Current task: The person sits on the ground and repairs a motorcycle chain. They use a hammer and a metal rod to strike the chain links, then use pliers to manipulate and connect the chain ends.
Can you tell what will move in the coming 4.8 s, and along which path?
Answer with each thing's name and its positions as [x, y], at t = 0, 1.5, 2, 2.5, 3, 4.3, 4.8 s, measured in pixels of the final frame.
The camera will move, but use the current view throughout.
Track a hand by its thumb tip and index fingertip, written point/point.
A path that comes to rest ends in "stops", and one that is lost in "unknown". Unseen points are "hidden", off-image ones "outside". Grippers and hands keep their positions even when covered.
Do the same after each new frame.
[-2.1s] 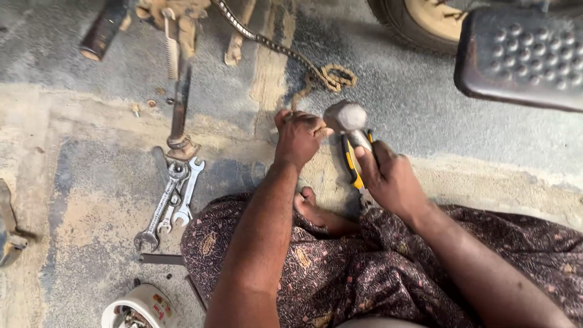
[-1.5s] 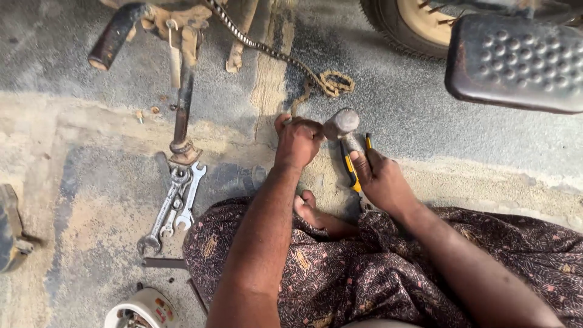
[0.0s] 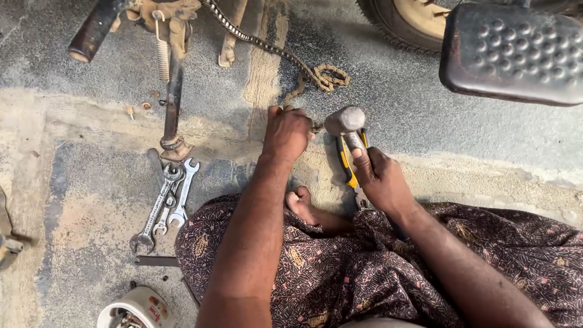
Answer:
small sledge hammer with metal handle: [353, 137] [380, 122] [417, 139] [403, 138] stops
motorcycle drive chain: [308, 71] [312, 70] [326, 72] [331, 75] [335, 76] [318, 78] [321, 86]
left hand: [307, 134]/[308, 132] [322, 130]/[318, 123] [330, 125]/[324, 113] [341, 135]/[338, 125] [349, 149]/[349, 149] [347, 160]/[346, 153] [357, 173]/[358, 148]
right hand: [356, 152]/[363, 167] [385, 137]/[397, 145] [417, 143]/[430, 152] [417, 148]/[405, 140] [364, 153]/[360, 143] [356, 141]/[353, 142] [362, 141]/[360, 146]

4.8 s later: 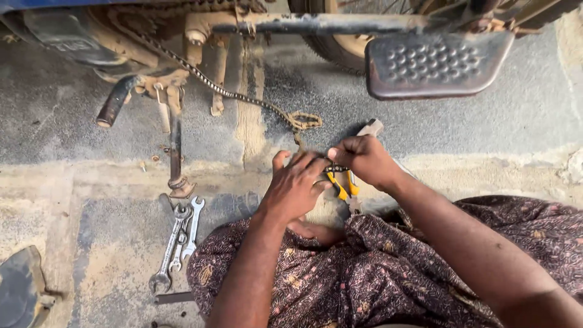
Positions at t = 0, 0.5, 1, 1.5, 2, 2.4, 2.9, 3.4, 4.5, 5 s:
yellow and black pliers: [347, 190] [347, 190] [346, 193] [360, 179] [369, 185] [363, 186] [364, 185] [349, 200] [345, 196] [342, 209]
motorcycle drive chain: [286, 117] [280, 123] [270, 125] [263, 122] [267, 122] [262, 127] [254, 130] [272, 121] [300, 122] [299, 123]
left hand: [329, 182]/[325, 161] [321, 161]/[318, 150] [296, 140]/[290, 169] [304, 142]/[293, 168] [317, 156]/[301, 177] [316, 154]/[306, 176] [318, 160]/[298, 179] [303, 165]/[303, 181] [302, 166]/[309, 183] [298, 161]/[304, 180]
right hand: [332, 155]/[333, 160] [357, 131]/[347, 148] [358, 181]/[319, 183] [372, 197]/[373, 178] [368, 214]/[361, 209] [362, 219]/[356, 213] [359, 213]/[373, 217] [340, 222]/[344, 226] [351, 209]/[353, 194] [344, 227]/[351, 209]

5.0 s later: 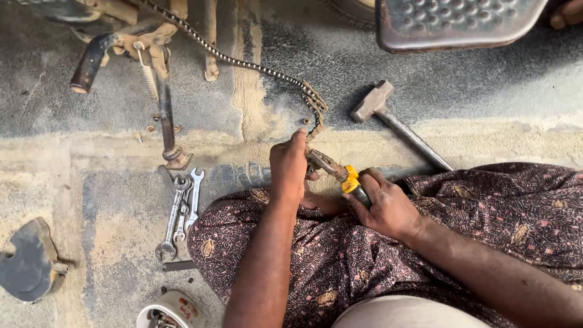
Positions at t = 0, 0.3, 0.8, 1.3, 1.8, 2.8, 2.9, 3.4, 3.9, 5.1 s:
yellow and black pliers: [348, 180] [345, 180] [346, 183] [349, 185] [353, 175] [346, 170] [346, 171] [360, 170] [356, 169] [310, 156]
motorcycle drive chain: [302, 87] [305, 84] [299, 88] [289, 92] [292, 93] [294, 92] [295, 90] [286, 95] [285, 98] [267, 89]
left hand: [302, 129]/[308, 150] [294, 127]/[305, 152] [304, 128]/[307, 138] [315, 131]/[311, 156] [318, 139]/[326, 150] [311, 137]/[317, 147] [314, 136]/[318, 146] [328, 148]/[333, 146] [331, 151]/[333, 148] [332, 170]/[329, 167]
right hand: [349, 199]/[358, 180] [344, 199]/[354, 190] [340, 202]/[341, 211] [339, 206]/[342, 212] [344, 196]/[348, 191] [338, 192]/[351, 193] [339, 193]/[350, 199] [354, 192]/[356, 195] [353, 196]/[357, 178] [342, 212]/[347, 158]

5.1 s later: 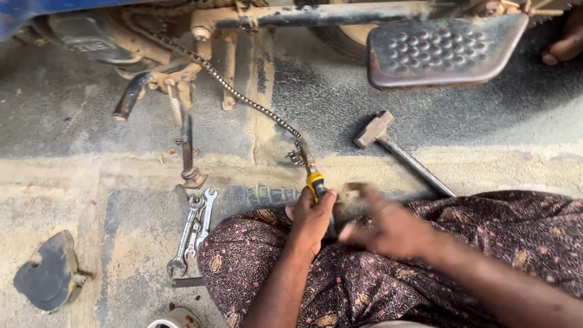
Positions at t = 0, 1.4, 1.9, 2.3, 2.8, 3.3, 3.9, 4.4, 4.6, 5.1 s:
small sledge hammer with metal handle: [395, 150] [391, 176] [432, 170] [411, 145] [398, 148] [404, 157] stops
yellow and black pliers: [315, 181] [347, 197] [351, 198] [351, 193] [349, 193] [361, 184] [366, 181] [389, 164] [391, 171] [406, 197]
motorcycle drive chain: [277, 120] [292, 145] [294, 145] [299, 138] [294, 141] [299, 144] [294, 142] [290, 143] [289, 143] [271, 157]
left hand: [335, 194]/[333, 191] [355, 213]/[341, 206] [355, 218]/[340, 205] [364, 213]/[356, 210] [368, 213]/[364, 199] [352, 182]/[359, 192] [322, 168]/[317, 160] [345, 169]/[345, 161] [352, 171]/[354, 165] [335, 176]/[340, 175]
right hand: [344, 235]/[349, 184] [391, 208]/[416, 215] [432, 189]/[448, 183] [413, 163]/[430, 155] [392, 160]/[396, 145] [362, 209]/[359, 199] [379, 197]/[365, 186] [387, 198]/[394, 181] [396, 202]/[406, 174] [389, 199]/[394, 178]

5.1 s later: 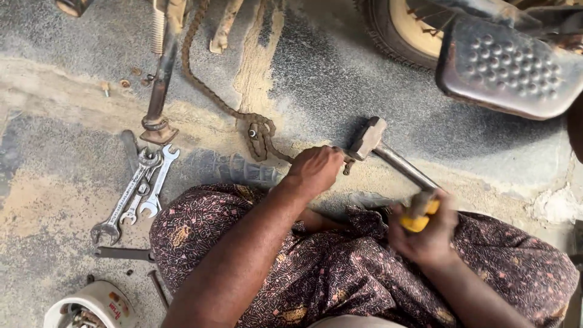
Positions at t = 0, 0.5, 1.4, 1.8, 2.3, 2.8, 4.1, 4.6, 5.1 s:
yellow and black pliers: [419, 211] [376, 186] [398, 185] [368, 187] [377, 186] [377, 186] [377, 186] [355, 182] [369, 176]
motorcycle drive chain: [255, 124] [248, 130] [264, 137] [287, 140] [295, 144] [288, 149] [289, 153] [286, 158] [278, 146]
left hand: [323, 163]/[328, 163] [324, 164]/[324, 162] [343, 153]/[340, 148] [344, 156]/[365, 147] [358, 177]/[360, 168] [322, 216]/[328, 224] [333, 263]/[328, 244] [326, 230]/[325, 216] [308, 191]/[308, 179]
right hand: [394, 207]/[418, 190] [386, 214]/[397, 184] [390, 203]/[407, 180] [370, 207]/[375, 186] [395, 182]/[401, 150] [376, 227]/[367, 209] [343, 263]/[347, 260] [356, 201]/[354, 187] [367, 183]/[372, 171]

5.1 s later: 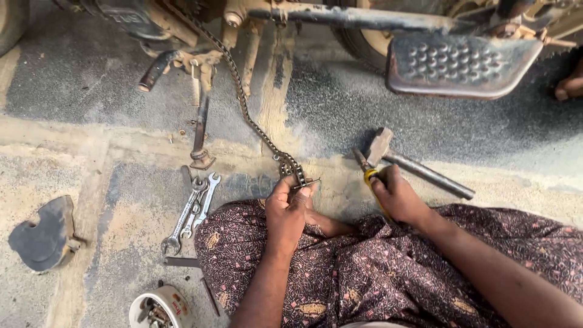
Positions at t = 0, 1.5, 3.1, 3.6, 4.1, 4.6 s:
yellow and black pliers: [372, 176] [348, 210] hidden [353, 234] [353, 241] [363, 225]
motorcycle drive chain: [279, 155] [278, 155] [274, 142] [282, 130] [293, 132] [292, 134]
left hand: [308, 188]/[307, 179] [317, 191]/[313, 180] [280, 162]/[292, 180] [294, 165]/[312, 183] [301, 172]/[320, 182] [287, 153]/[306, 172]
right hand: [372, 183]/[379, 173] [343, 236]/[345, 235] unknown

